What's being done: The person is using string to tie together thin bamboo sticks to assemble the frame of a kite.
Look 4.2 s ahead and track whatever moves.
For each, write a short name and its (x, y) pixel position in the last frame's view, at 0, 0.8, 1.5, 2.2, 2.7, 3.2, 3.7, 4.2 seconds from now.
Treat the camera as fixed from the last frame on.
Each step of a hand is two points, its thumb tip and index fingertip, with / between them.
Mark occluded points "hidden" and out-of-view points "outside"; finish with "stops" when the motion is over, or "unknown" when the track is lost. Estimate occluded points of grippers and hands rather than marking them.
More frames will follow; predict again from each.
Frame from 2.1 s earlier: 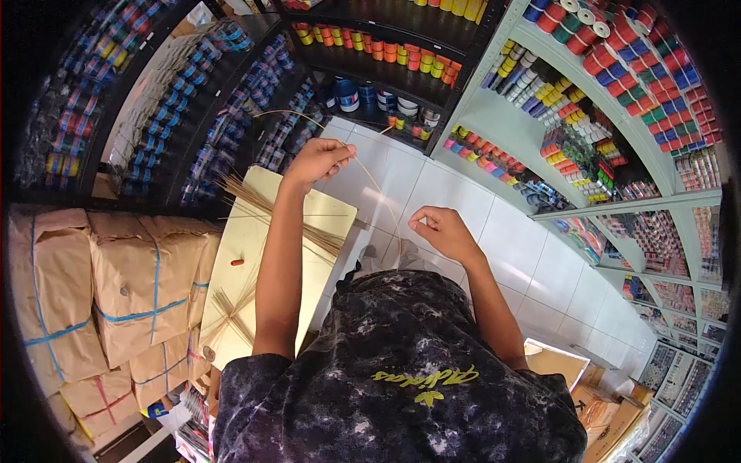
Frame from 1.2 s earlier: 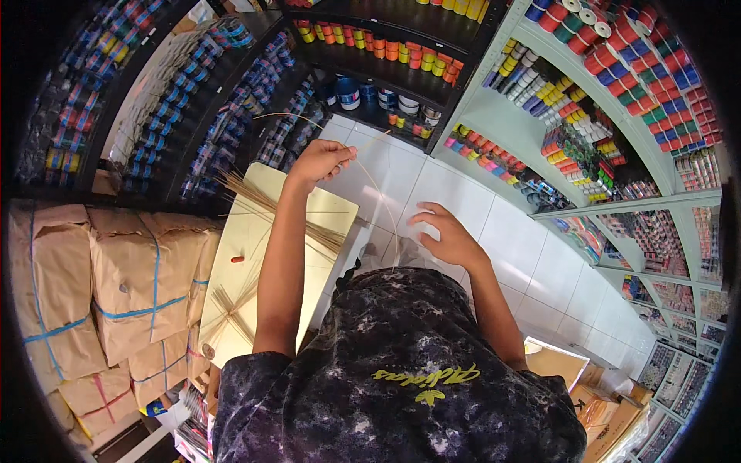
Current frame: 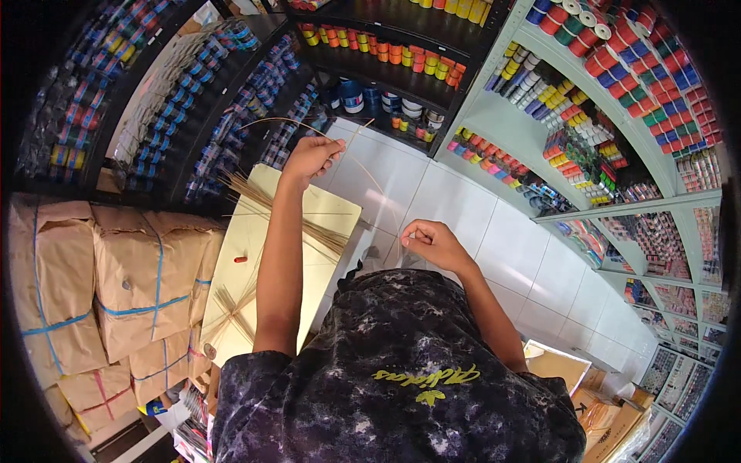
crossed bamboo stick kite frame: (344, 148) (342, 150) (353, 154) (354, 152) (344, 148) (344, 147) (358, 157) (361, 156)
left hand: (344, 143)/(341, 152) (342, 144)/(338, 154) (353, 148)/(350, 157) (356, 148)/(353, 158) (343, 145)/(340, 154) (343, 143)/(339, 153) (360, 152)/(356, 162) (363, 151)/(359, 162)
right hand: (405, 243)/(406, 243) (409, 246)/(409, 247) (405, 243)/(406, 243) (408, 243)/(409, 243) (409, 245)/(409, 245) (409, 246)/(410, 245) (405, 242)/(407, 240) (396, 225)/(390, 217)

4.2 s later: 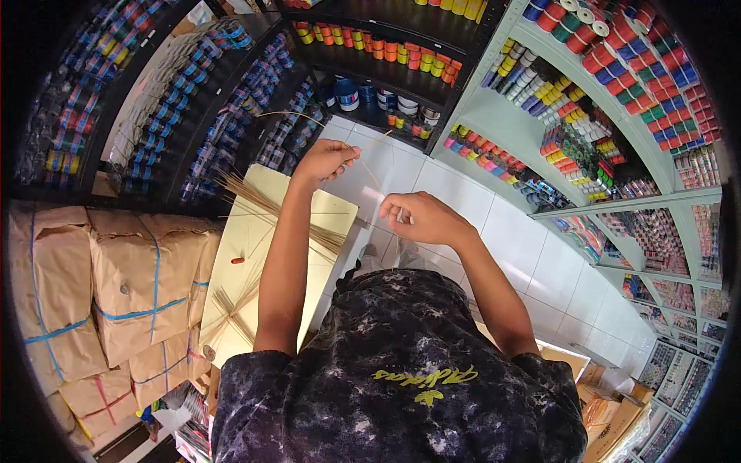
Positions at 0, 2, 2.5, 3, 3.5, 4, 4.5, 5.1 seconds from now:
crossed bamboo stick kite frame: (358, 155) (357, 159) (355, 158) (347, 156) (337, 161) (330, 166) (335, 165) (338, 141)
left hand: (359, 150)/(355, 161) (357, 154)/(355, 164) (355, 153)/(353, 163) (347, 153)/(346, 162) (337, 157)/(336, 167) (331, 163)/(329, 173) (336, 162)/(334, 172) (340, 137)/(336, 148)
right hand: (394, 224)/(388, 216) (400, 210)/(396, 194) (396, 213)/(395, 200) (389, 216)/(391, 202) (374, 220)/(377, 208) (373, 227)/(374, 216) (381, 230)/(381, 218) (435, 191)/(433, 179)

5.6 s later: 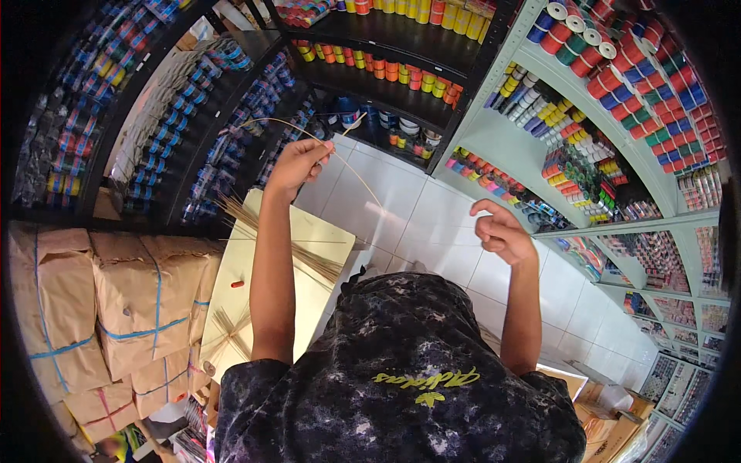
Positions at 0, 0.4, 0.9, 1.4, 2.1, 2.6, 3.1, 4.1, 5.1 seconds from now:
crossed bamboo stick kite frame: (332, 150) (330, 146) (328, 167) (328, 179) (348, 176) (347, 180) stops
left hand: (330, 145)/(330, 155) (330, 141)/(326, 153) (326, 161)/(325, 172) (329, 176)/(324, 187) (348, 175)/(342, 187) (349, 178)/(343, 190) stops
right hand: (483, 226)/(475, 214) (505, 227)/(503, 214) (403, 254)/(387, 248) (400, 270)/(396, 267) (402, 278)/(400, 273) (403, 279)/(401, 277) (407, 284)/(406, 284) (408, 262)/(408, 258) (415, 210)/(417, 205)

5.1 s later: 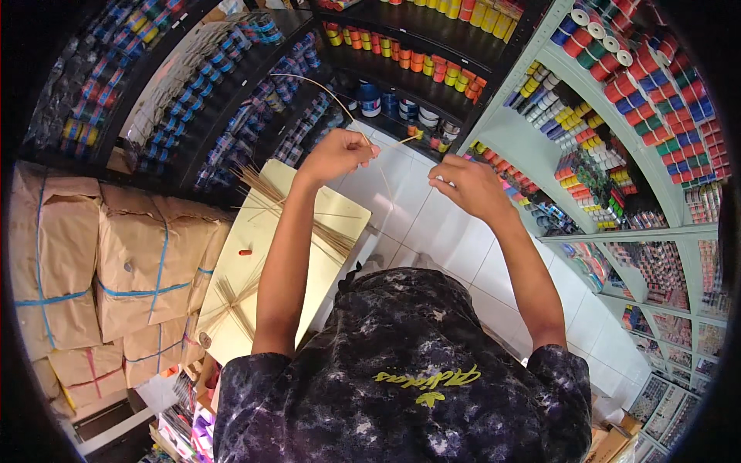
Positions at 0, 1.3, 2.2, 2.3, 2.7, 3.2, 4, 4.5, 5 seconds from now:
crossed bamboo stick kite frame: (375, 153) (385, 168) (389, 153) (386, 160) (378, 187) (368, 191) (368, 188) (367, 185) (365, 182)
left hand: (377, 152)/(371, 161) (389, 168)/(382, 175) (417, 158)/(414, 148) (426, 165)/(425, 158) (430, 189)/(430, 192) (422, 195)/(420, 201) stops
right hand: (438, 184)/(439, 181) (451, 165)/(452, 162) (447, 164)/(450, 163) (443, 170)/(447, 168) (435, 191)/(438, 189) (430, 197)/(432, 191) (436, 196)/(435, 186) (435, 191)/(435, 183) (431, 187)/(431, 183)

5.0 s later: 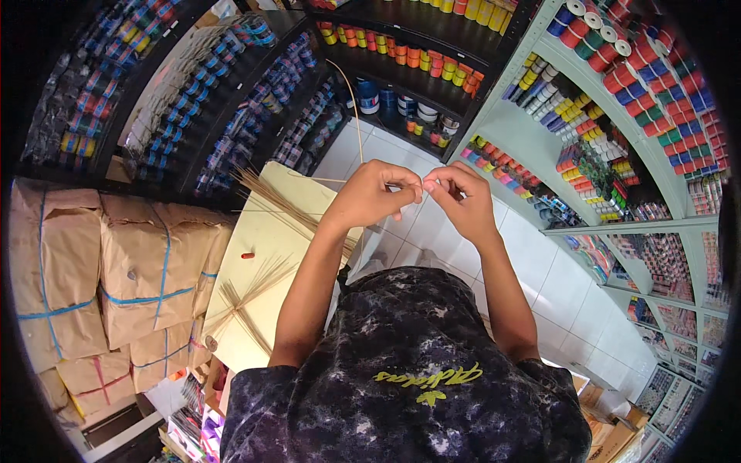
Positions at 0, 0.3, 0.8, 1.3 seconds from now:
right hand: (429, 186)/(429, 181) (428, 189)/(428, 185) (425, 198)/(427, 189) (426, 205)/(427, 199)

